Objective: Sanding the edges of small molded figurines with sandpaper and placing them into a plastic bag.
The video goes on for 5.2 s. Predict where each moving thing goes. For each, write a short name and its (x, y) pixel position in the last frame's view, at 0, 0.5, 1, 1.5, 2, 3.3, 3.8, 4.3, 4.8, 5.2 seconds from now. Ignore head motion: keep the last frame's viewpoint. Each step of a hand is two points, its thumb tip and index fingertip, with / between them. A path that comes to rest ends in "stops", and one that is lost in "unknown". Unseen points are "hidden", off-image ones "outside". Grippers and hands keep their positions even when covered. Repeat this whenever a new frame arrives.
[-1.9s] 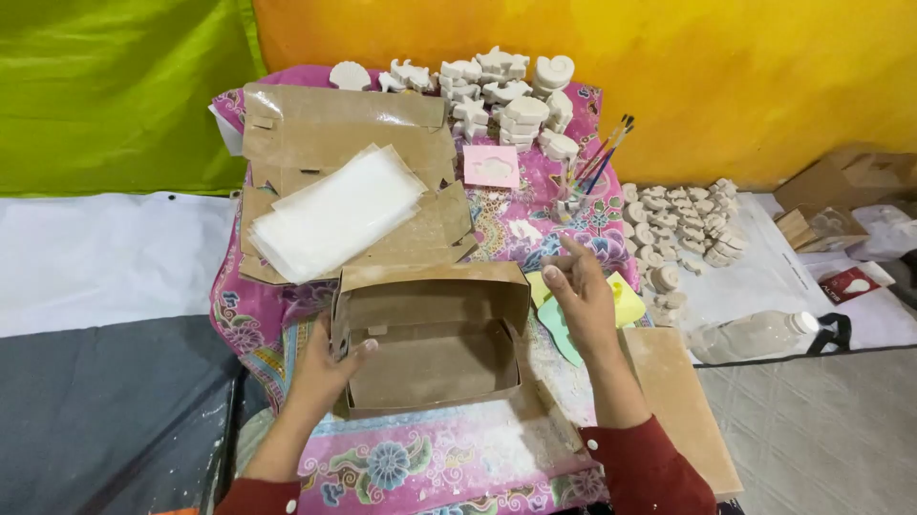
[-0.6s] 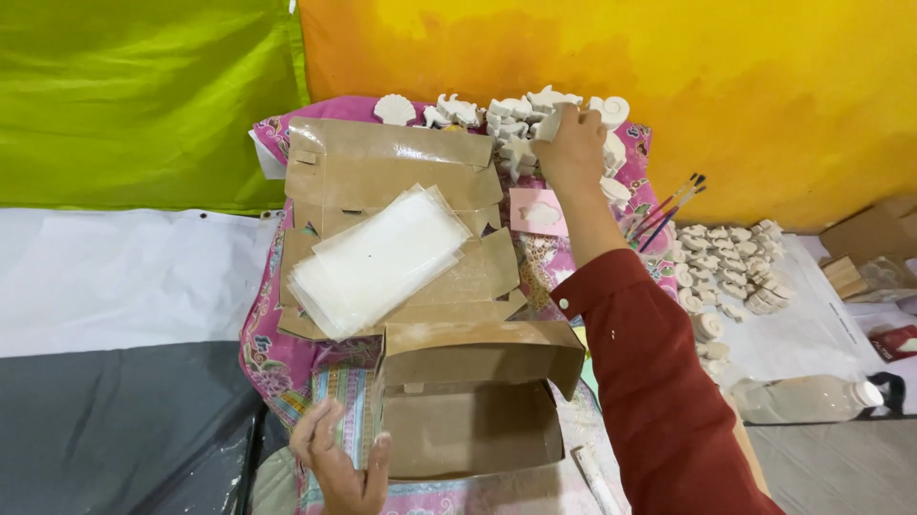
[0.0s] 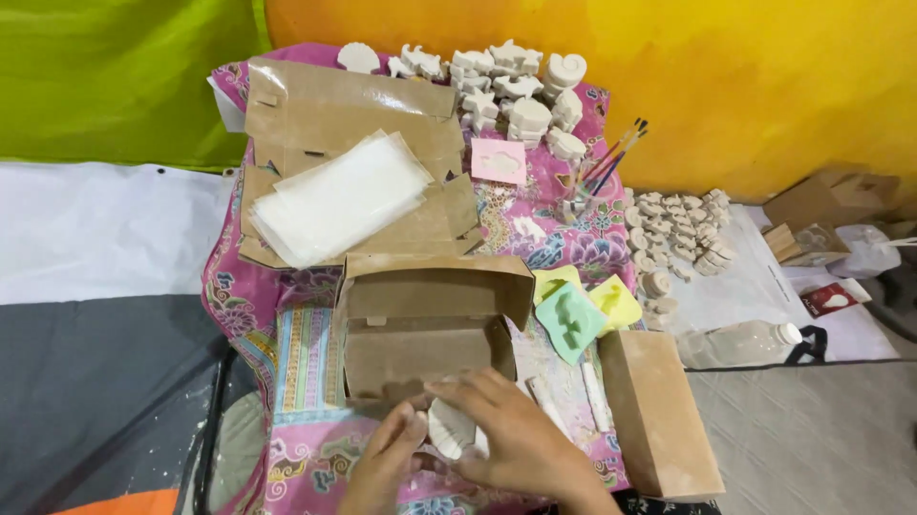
white plaster scallop shell figurine: (451, 428) (454, 413) (479, 405) (472, 397) (483, 401) (491, 403) (489, 410) (488, 408) stops
rolled white sandpaper: (546, 402) (540, 393) (578, 395) (521, 397) (524, 391) (521, 386) (512, 396) (515, 394) (533, 385) (534, 386)
left hand: (421, 414)/(434, 394) (447, 410)/(450, 390) (479, 402)/(461, 386) (453, 375)/(494, 376) (462, 380)/(499, 385) (500, 410)/(495, 375) (505, 415)/(489, 366) (509, 422)/(501, 379) (489, 423)/(500, 385) (496, 415)/(491, 387)
right hand: (461, 460)/(427, 388) (550, 407)/(551, 393) (578, 392)/(572, 408) (526, 413)/(527, 390) (539, 400)/(521, 388) (526, 393)/(527, 380) (516, 404)/(516, 392) (518, 397)/(515, 391) (539, 391)/(540, 379) (540, 393)/(539, 382)

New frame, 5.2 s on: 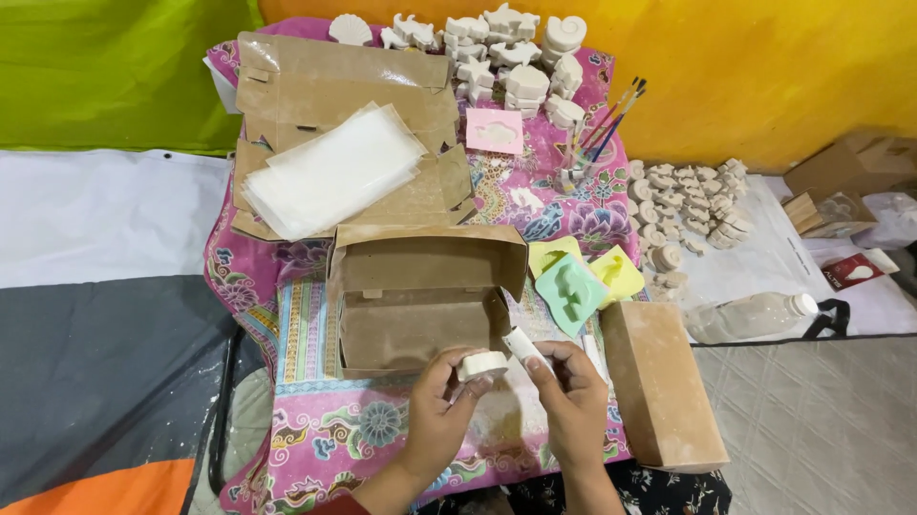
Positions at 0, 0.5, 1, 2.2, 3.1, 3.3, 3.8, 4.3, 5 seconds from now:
rolled white sandpaper: (526, 352) (508, 352) (520, 345) (507, 352) (497, 378) (487, 377) (511, 351) (487, 376) (504, 373)
left hand: (487, 378)/(483, 352) (483, 369)/(483, 352) (480, 371)/(469, 341) (477, 362)/(482, 357) (460, 350)/(487, 359) (473, 351)/(506, 360) (457, 353)/(493, 354) (455, 349)/(499, 350) (452, 344)/(497, 346)
right hand: (531, 359)/(531, 348) (516, 356)/(511, 348) (528, 351)/(526, 335) (514, 364)/(513, 341) (503, 394)/(496, 366) (498, 390)/(498, 361) (514, 365)/(521, 349) (488, 393)/(494, 372) (512, 386)/(513, 370)

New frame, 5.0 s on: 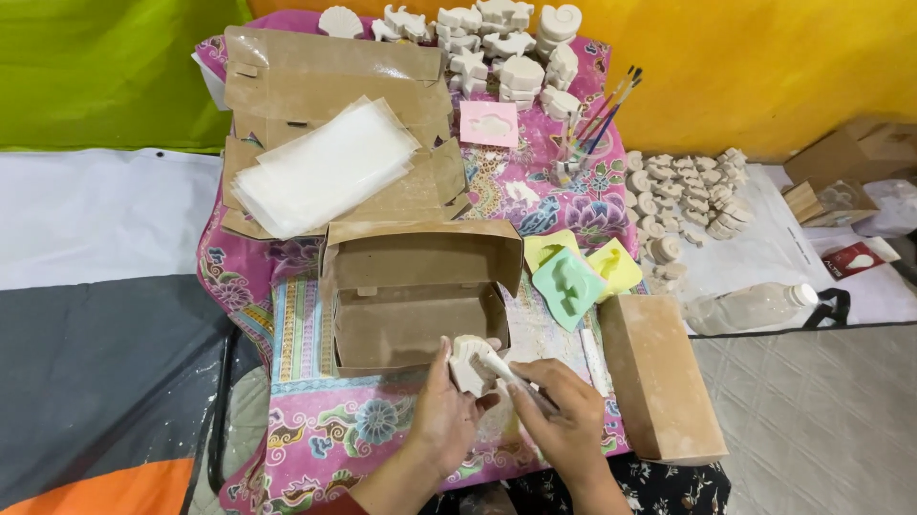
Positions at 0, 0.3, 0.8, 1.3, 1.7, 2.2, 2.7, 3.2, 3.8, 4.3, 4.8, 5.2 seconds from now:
rolled white sandpaper: (502, 370) (510, 364) (486, 363) (509, 351) (496, 357) (492, 357) (493, 355) (482, 370) (512, 345) (493, 351) (520, 348) (509, 367)
left hand: (449, 342)/(495, 343) (447, 344)/(486, 340) (450, 346)/(500, 344) (473, 357)/(486, 349) (472, 361)/(475, 350) (472, 361)/(474, 344) (465, 359)/(468, 355) (461, 352)/(470, 350) (474, 357)/(475, 355) (477, 362)/(476, 350) (484, 367)/(486, 354) (480, 366)/(473, 339)
right hand: (510, 383)/(511, 368) (517, 378)/(521, 358) (483, 384)/(490, 368) (518, 372)/(519, 354) (508, 376)/(506, 354) (504, 377)/(505, 356) (501, 373)/(506, 350) (494, 388)/(493, 367) (523, 359)/(522, 336) (504, 366)/(504, 340) (531, 359)/(526, 336) (522, 380)/(516, 355)

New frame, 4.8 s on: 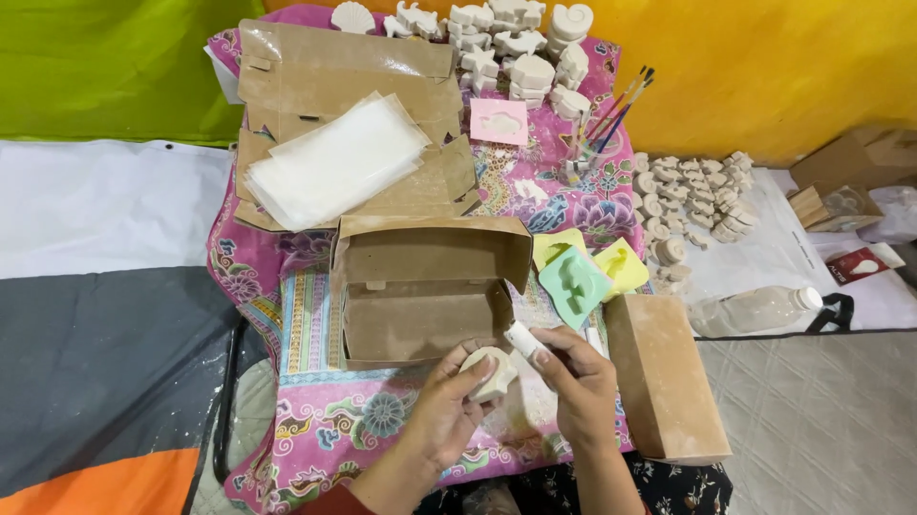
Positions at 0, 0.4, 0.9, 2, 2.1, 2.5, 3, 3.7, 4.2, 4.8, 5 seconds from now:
white plaster scallop shell figurine: (489, 373) (485, 369) (494, 377) (470, 375) (463, 370) (464, 374) (461, 375) (467, 378) (479, 385) stops
rolled white sandpaper: (527, 345) (516, 363) (517, 350) (509, 345) (510, 355) (499, 358) (493, 379) (508, 377) (502, 358) (485, 376) (518, 350)
left hand: (491, 363)/(492, 350) (486, 362)/(479, 336) (493, 366)/(492, 348) (473, 349)/(489, 345) (460, 343)/(484, 341) (448, 349)/(478, 340) (440, 348)/(476, 344) (445, 351)/(484, 349) (466, 354)/(489, 357) (461, 347)/(483, 357) (463, 350)/(493, 360)
right hand: (538, 356)/(533, 332) (529, 376)/(523, 351) (529, 363)/(524, 339) (512, 362)/(515, 334) (513, 371)/(515, 339) (501, 378)/(503, 347) (503, 401)/(503, 375) (514, 395)/(518, 371) (505, 376)/(510, 352) (494, 397)/(494, 373) (521, 372)/(529, 346)

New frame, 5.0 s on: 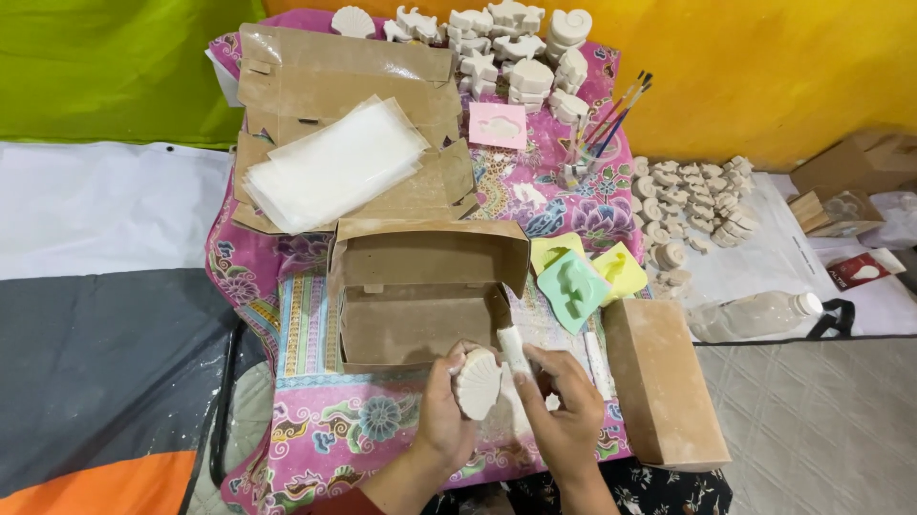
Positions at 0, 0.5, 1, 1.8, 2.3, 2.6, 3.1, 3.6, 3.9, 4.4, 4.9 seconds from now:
white plaster scallop shell figurine: (477, 383) (474, 375) (467, 379) (471, 379) (479, 397) (480, 396) (474, 382) (469, 386) (478, 375) (492, 361) (484, 368)
rolled white sandpaper: (514, 353) (474, 386) (516, 355) (491, 378) (492, 371) (491, 367) (513, 348) (491, 372) (501, 355) (486, 373) (502, 362)
left hand: (459, 353)/(489, 363) (459, 353)/(481, 355) (447, 343)/(481, 349) (461, 341)/(485, 345) (486, 345)/(492, 366) (484, 355)/(487, 351) (480, 338)/(498, 352) (462, 337)/(502, 356) (456, 338)/(492, 350) (458, 343)/(495, 361) (464, 346)/(495, 341)
right hand: (516, 375)/(525, 349) (483, 409)/(486, 384) (515, 378)/(524, 354) (497, 404)/(501, 375) (505, 382)/(496, 357) (504, 380)/(498, 353) (521, 366)/(521, 340) (500, 392)/(500, 361) (504, 377)/(509, 347) (488, 394)/(492, 368) (501, 382)/(508, 357)

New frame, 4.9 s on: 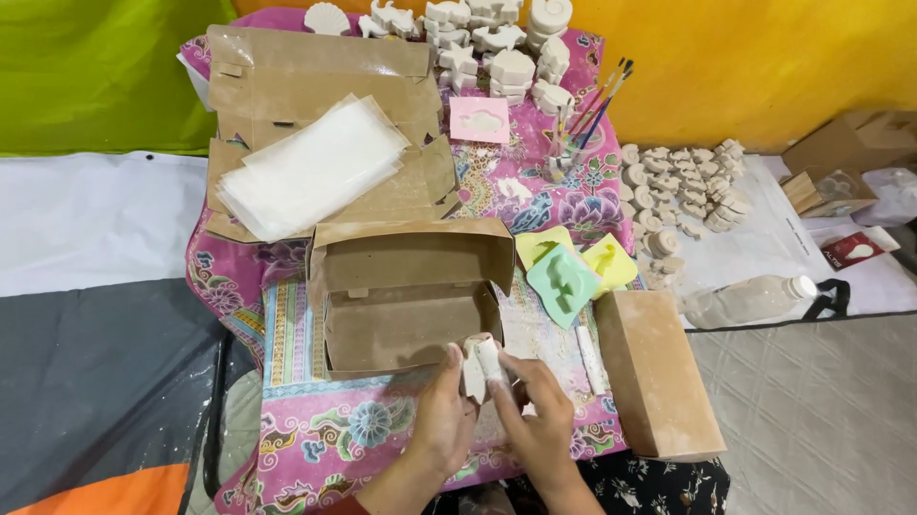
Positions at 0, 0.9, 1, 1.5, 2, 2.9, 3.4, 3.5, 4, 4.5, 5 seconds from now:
rolled white sandpaper: (491, 363) (523, 348) (537, 346) (496, 380) (513, 368) (510, 370) (504, 368) (502, 367) (500, 370) (496, 366) (498, 373)
left hand: (453, 349)/(485, 342) (448, 348)/(477, 339) (443, 345)/(472, 338) (465, 358)/(484, 350) (470, 364)/(471, 337) (463, 363)/(462, 336) (449, 356)/(472, 340) (445, 353)/(470, 340) (457, 355)/(474, 353) (461, 361)/(472, 350) (465, 358)/(483, 353)
right hand: (491, 383)/(498, 358) (523, 366)/(529, 344) (540, 363)/(544, 337) (495, 404)/(507, 379) (509, 388)/(525, 358) (504, 391)/(525, 362) (506, 388)/(513, 354) (505, 383)/(509, 352) (504, 388)/(509, 358) stops

